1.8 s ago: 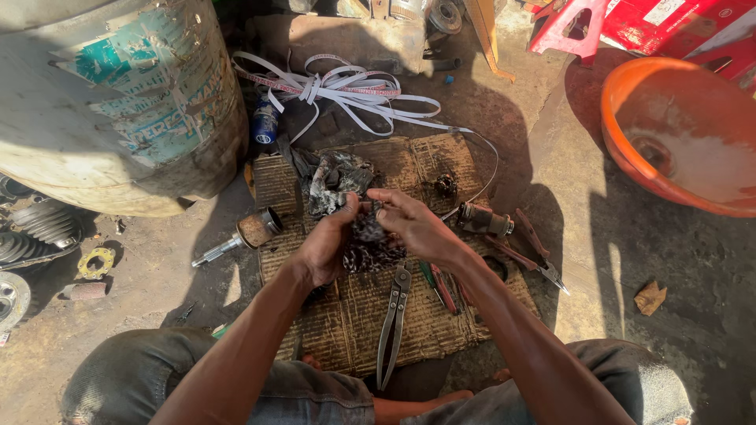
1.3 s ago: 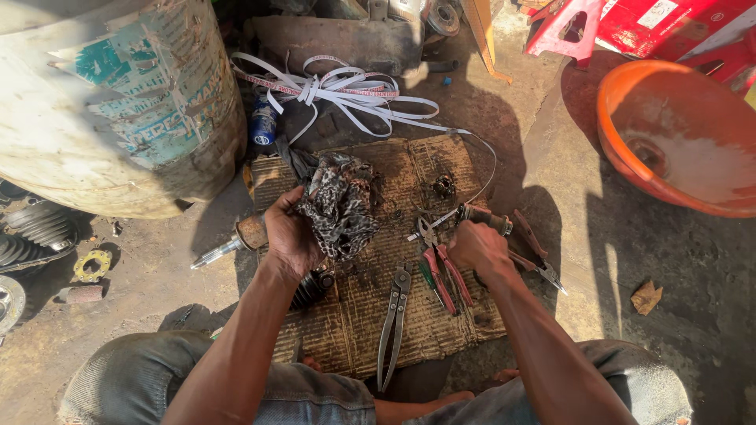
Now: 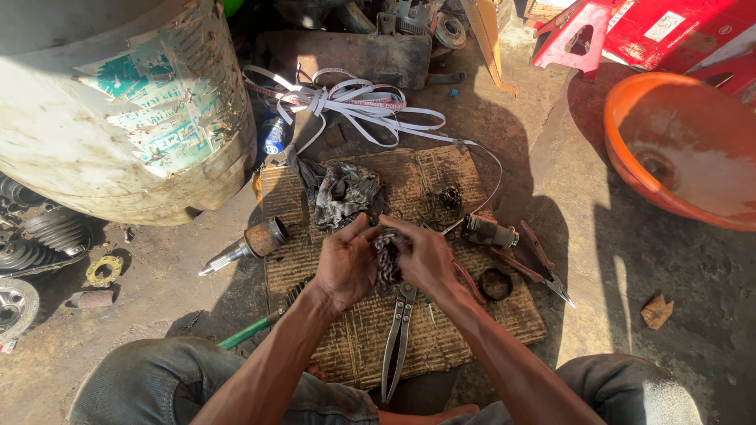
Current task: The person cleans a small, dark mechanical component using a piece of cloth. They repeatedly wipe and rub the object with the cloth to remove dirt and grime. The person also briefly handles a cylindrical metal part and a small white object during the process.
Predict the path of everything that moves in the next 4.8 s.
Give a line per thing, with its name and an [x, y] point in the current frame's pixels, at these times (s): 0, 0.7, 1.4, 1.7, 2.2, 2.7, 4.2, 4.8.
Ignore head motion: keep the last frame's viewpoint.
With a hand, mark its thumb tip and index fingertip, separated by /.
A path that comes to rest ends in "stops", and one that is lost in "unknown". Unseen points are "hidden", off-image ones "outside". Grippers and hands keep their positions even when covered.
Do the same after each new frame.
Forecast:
leopard-print cloth: [386, 254] [368, 247] [385, 230] [371, 209] [368, 197] [357, 215] [366, 233] [361, 234]
shiny metal ring: hidden hidden hidden hidden hidden hidden [426, 200] [374, 215]
left hand: [361, 215]/[397, 225] [350, 224]/[366, 242] [324, 196]/[355, 198] [311, 197]/[352, 200] [332, 203]/[334, 198] [338, 217]/[339, 193] [352, 226]/[359, 233] [352, 223]/[362, 231]
right hand: [400, 246]/[388, 224] [369, 251]/[385, 241] [427, 198]/[428, 177] [424, 208]/[425, 172] [430, 205]/[428, 164] [392, 241]/[396, 185] [440, 216]/[434, 211] [394, 239]/[400, 236]

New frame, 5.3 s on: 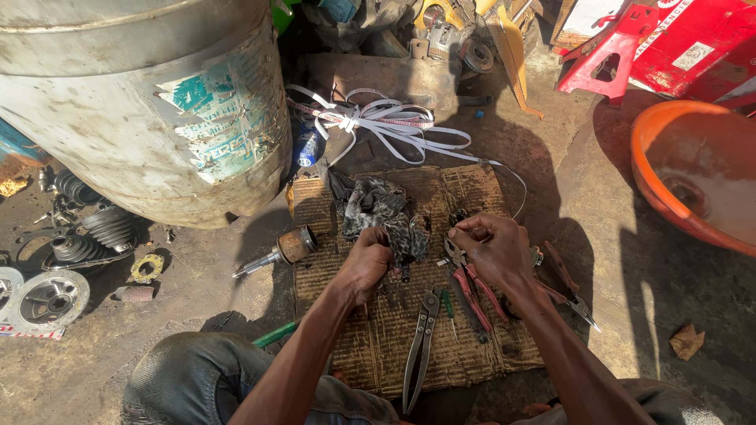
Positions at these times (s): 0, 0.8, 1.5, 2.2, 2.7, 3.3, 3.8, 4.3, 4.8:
leopard-print cloth: [403, 240] [398, 235] [394, 241] [383, 227] [400, 221] [393, 230] [396, 238] stops
left hand: [392, 257]/[392, 245] [389, 254]/[392, 251] [385, 230]/[392, 231] [374, 235]/[375, 220] [380, 234]/[371, 240] [389, 240]/[380, 244] [385, 241]/[376, 243] [392, 252]/[379, 251] [386, 246]/[379, 245]
right hand: [453, 234]/[460, 229] [452, 241]/[462, 235] [449, 246]/[455, 244] [415, 268]/[419, 251] [443, 226]/[444, 224] [412, 239]/[417, 253] [419, 247]/[425, 248] [409, 250]/[426, 261] [424, 258]/[417, 243]

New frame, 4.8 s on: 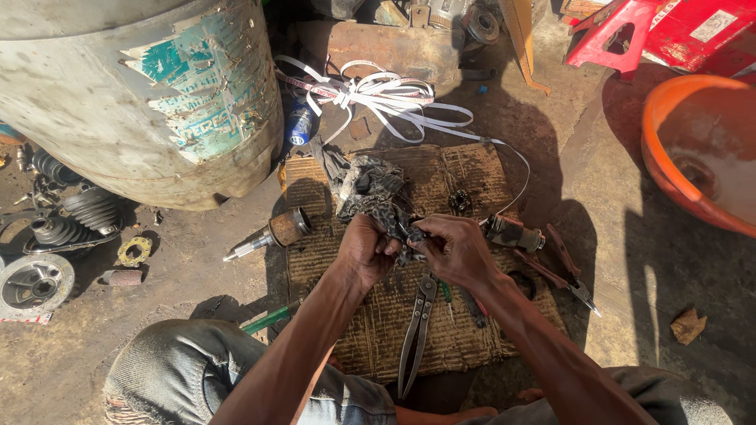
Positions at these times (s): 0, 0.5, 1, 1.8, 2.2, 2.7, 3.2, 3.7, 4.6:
leopard-print cloth: [390, 221] [398, 228] [394, 221] [400, 226] [402, 228] [407, 219] [396, 211] [401, 226] [404, 226]
shiny metal ring: hidden [400, 231] [402, 230] [405, 229] [411, 216] [419, 201] [414, 222] hidden hidden
left hand: [383, 228]/[376, 227] [388, 223]/[383, 222] [391, 229]/[392, 227] [385, 224]/[386, 220] [394, 231]/[397, 230] [382, 223]/[371, 224] [392, 216]/[394, 217] [393, 230]/[388, 228] [390, 226]/[387, 228]
right hand: [423, 241]/[415, 226] [436, 242]/[419, 228] [411, 242]/[414, 232] [442, 236]/[424, 227] [407, 243]/[409, 236] [438, 227]/[436, 212] [419, 245]/[427, 237] stops

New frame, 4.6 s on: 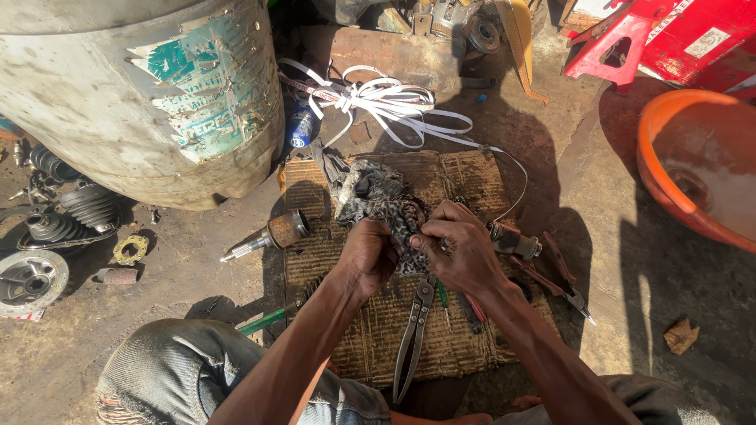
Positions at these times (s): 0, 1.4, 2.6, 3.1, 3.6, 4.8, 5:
leopard-print cloth: [402, 230] [412, 230] [448, 234] [426, 243] [449, 238] [433, 253] [438, 248]
shiny metal ring: hidden [420, 208] [426, 231] [422, 233] [433, 238] [423, 232] [412, 220]
left hand: [387, 230]/[384, 232] [385, 232]/[381, 234] [400, 244]/[413, 245] [411, 248]/[417, 246] [414, 256]/[427, 257] [405, 253]/[418, 255] [421, 249]/[422, 259]
right hand: [414, 246]/[422, 240] [453, 226]/[440, 214] [470, 212]/[460, 202] [425, 230]/[421, 218] [445, 211]/[451, 193] [436, 222]/[441, 193] [432, 227]/[436, 210]

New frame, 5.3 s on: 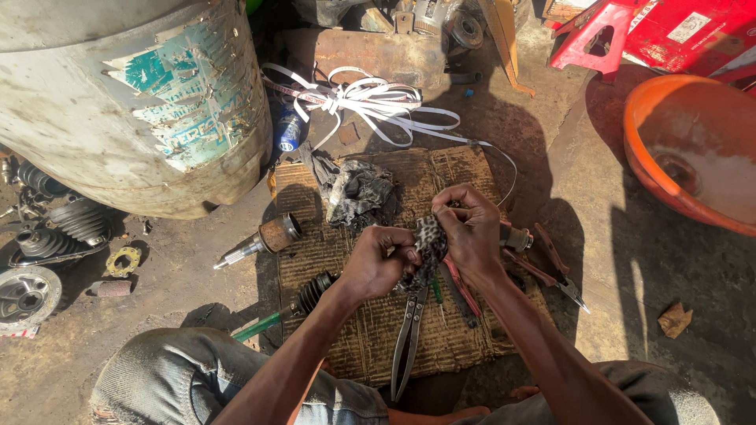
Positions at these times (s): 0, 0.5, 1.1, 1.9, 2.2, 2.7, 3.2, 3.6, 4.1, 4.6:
leopard-print cloth: [426, 248] [448, 212] [458, 260] [447, 235] [431, 233] [414, 242] [451, 231] [434, 217] [433, 226] [428, 228]
shiny metal ring: [382, 202] [350, 174] [342, 184] [387, 207] [349, 190] [338, 185] [362, 193] [426, 246] hidden hidden
left hand: [404, 255]/[414, 265] [327, 186]/[328, 188] [351, 199]/[353, 201] [411, 221]/[399, 214] [386, 206]/[368, 201] [376, 203]/[358, 186] [361, 188]/[376, 199] [406, 238]/[413, 252] [404, 240]/[408, 258] [398, 243]/[405, 260]
right hand: [439, 205]/[437, 198] [502, 173]/[495, 165] [473, 207]/[449, 208] [460, 196]/[442, 204] [444, 218]/[429, 212] [443, 239]/[441, 228] [462, 214]/[446, 210] [432, 229]/[431, 214] [440, 229]/[443, 219] [430, 244]/[429, 233]

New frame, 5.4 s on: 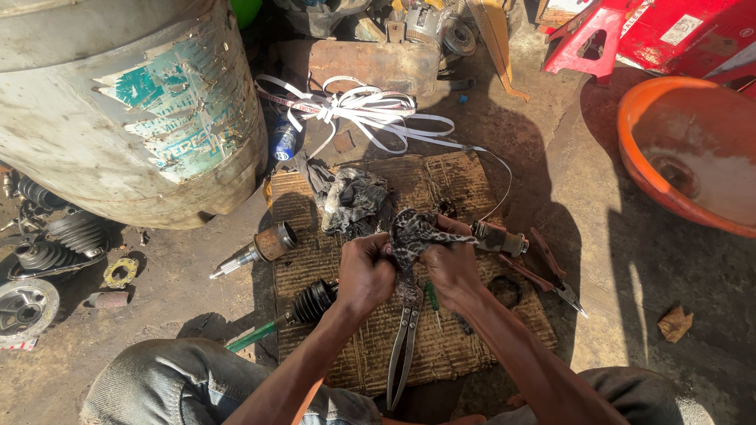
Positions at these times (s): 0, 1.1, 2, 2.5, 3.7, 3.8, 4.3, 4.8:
leopard-print cloth: [413, 238] [397, 247] [429, 232] [396, 270] [410, 275] [414, 268] [384, 252] [416, 237]
shiny metal ring: hidden hidden [384, 245] [384, 252] [391, 259] [397, 258] [400, 233] [403, 210]
left hand: [384, 247]/[400, 262] [371, 258]/[380, 264] [363, 251]/[366, 266] [368, 257]/[374, 266] [383, 261]/[385, 276] [386, 262]/[388, 264] [395, 305]/[407, 280] [370, 225]/[373, 235]
right hand: [418, 252]/[414, 245] [417, 251]/[418, 223] [453, 230]/[451, 202] [409, 258]/[396, 250] [417, 258]/[408, 257] [425, 257]/[410, 256] [369, 257]/[373, 242] [422, 238]/[417, 223]

